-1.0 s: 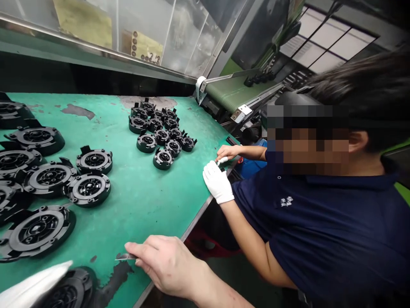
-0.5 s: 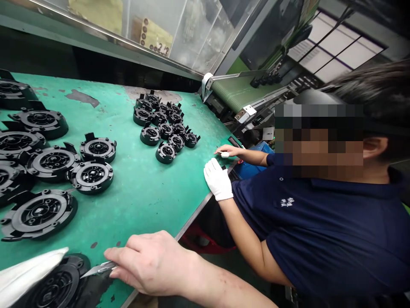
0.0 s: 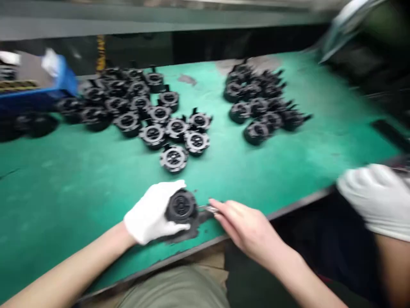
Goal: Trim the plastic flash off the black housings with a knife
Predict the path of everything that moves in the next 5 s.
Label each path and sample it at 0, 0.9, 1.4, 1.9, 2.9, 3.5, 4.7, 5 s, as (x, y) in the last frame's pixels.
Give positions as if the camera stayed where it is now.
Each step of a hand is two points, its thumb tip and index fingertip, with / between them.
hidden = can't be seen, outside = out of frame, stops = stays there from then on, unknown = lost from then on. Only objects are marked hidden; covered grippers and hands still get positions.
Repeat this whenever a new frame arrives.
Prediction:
round black plastic housing: (182, 207) (170, 207) (173, 206) (165, 220) (199, 194) stops
slim metal utility knife: (210, 209) (190, 207) (191, 205) (158, 209) (217, 193) (217, 193) (215, 191) (214, 192)
left hand: (185, 226)/(181, 186) (177, 225)/(174, 185) (177, 226)/(175, 188) (166, 205)/(160, 191) (204, 211)/(205, 173) stops
right hand: (209, 216)/(200, 202) (202, 206)/(191, 202) (198, 202)/(191, 199) (162, 222)/(161, 208) (226, 196)/(217, 190) (227, 194)/(216, 191) (225, 190)/(214, 187) (222, 194)/(214, 189)

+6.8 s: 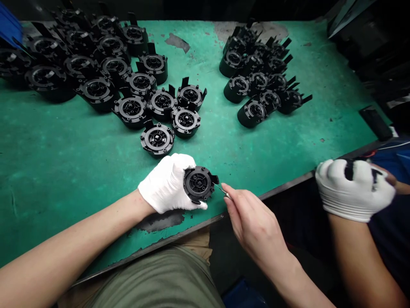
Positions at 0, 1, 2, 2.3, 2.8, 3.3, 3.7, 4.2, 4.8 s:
round black plastic housing: (199, 184) (201, 191) (197, 186) (197, 186) (196, 185) (197, 187) (197, 186) (197, 186) (172, 198)
slim metal utility knife: (225, 193) (216, 195) (218, 188) (215, 190) (215, 191) (215, 190) (213, 189) (221, 184) (216, 249)
left hand: (207, 207)/(196, 169) (212, 203)/(202, 183) (188, 201)/(209, 165) (197, 204)/(211, 168) (196, 203)/(209, 167) (197, 202)/(209, 168) (195, 203)/(209, 168) (196, 204)/(210, 167) (174, 220)/(155, 175)
right hand: (227, 202)/(220, 185) (223, 205)/(218, 189) (225, 197)/(214, 185) (223, 195)/(213, 186) (229, 192)/(215, 185) (229, 191)/(216, 187) (225, 189)/(217, 187) (227, 187)/(220, 181) (211, 233)/(207, 237)

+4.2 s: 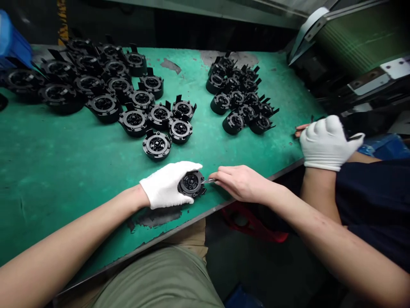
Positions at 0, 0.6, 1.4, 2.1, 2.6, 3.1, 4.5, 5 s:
round black plastic housing: (192, 183) (170, 193) (162, 198) (158, 202) (159, 202) (156, 205) (112, 216) (126, 203)
slim metal utility knife: (211, 181) (210, 241) (214, 254) (180, 195) (177, 199) hidden (160, 191) (161, 188)
left hand: (191, 199)/(201, 166) (173, 213)/(156, 174) (173, 214)/(154, 175) (170, 218)/(163, 184) (168, 215)/(163, 186) (171, 226)/(143, 182) (130, 227)/(93, 195) (137, 214)/(111, 183)
right hand: (216, 182)/(210, 179) (205, 227)/(202, 232) (210, 238)/(205, 255) (191, 198)/(180, 189) (197, 200)/(177, 196) unknown

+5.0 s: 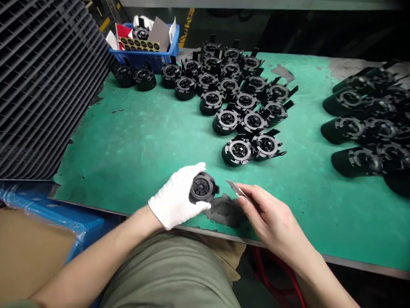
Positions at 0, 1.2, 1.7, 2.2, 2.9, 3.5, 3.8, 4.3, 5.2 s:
round black plastic housing: (202, 188) (210, 201) (210, 202) (210, 202) (210, 201) (211, 202) (204, 195) (192, 203) (189, 217)
slim metal utility knife: (242, 193) (234, 202) (229, 203) (229, 201) (231, 203) (227, 201) (242, 187) (218, 200) (199, 212)
left hand: (205, 202)/(200, 166) (205, 211)/(219, 183) (214, 205)/(215, 200) (215, 205)/(215, 201) (215, 205)/(221, 194) (214, 207)/(221, 192) (205, 213)/(210, 212) (179, 216)/(184, 211) (179, 227)/(190, 203)
right hand: (240, 198)/(233, 186) (244, 208)/(235, 201) (239, 206)/(234, 210) (244, 198)/(249, 208) (238, 206)/(229, 201) (231, 203)/(238, 214) (245, 194)/(235, 191) (219, 204)/(213, 199) (211, 220)/(204, 213)

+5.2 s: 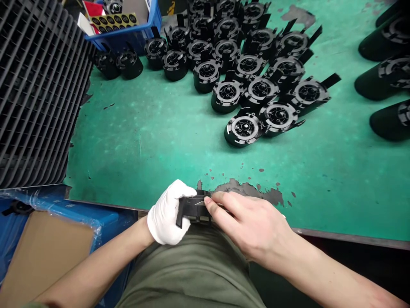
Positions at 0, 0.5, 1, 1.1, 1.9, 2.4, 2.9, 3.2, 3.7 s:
slim metal utility knife: (204, 202) (204, 203) (202, 223) (208, 210) (203, 213) (208, 202) (201, 194) (202, 201) (209, 207)
right hand: (217, 210)/(209, 203) (219, 211)/(211, 205) (219, 227)/(209, 219) (221, 216)/(212, 210) (217, 223)/(209, 214) (224, 209)/(212, 199) (218, 202)/(207, 195) (217, 210)/(208, 203) (223, 212)/(213, 206)

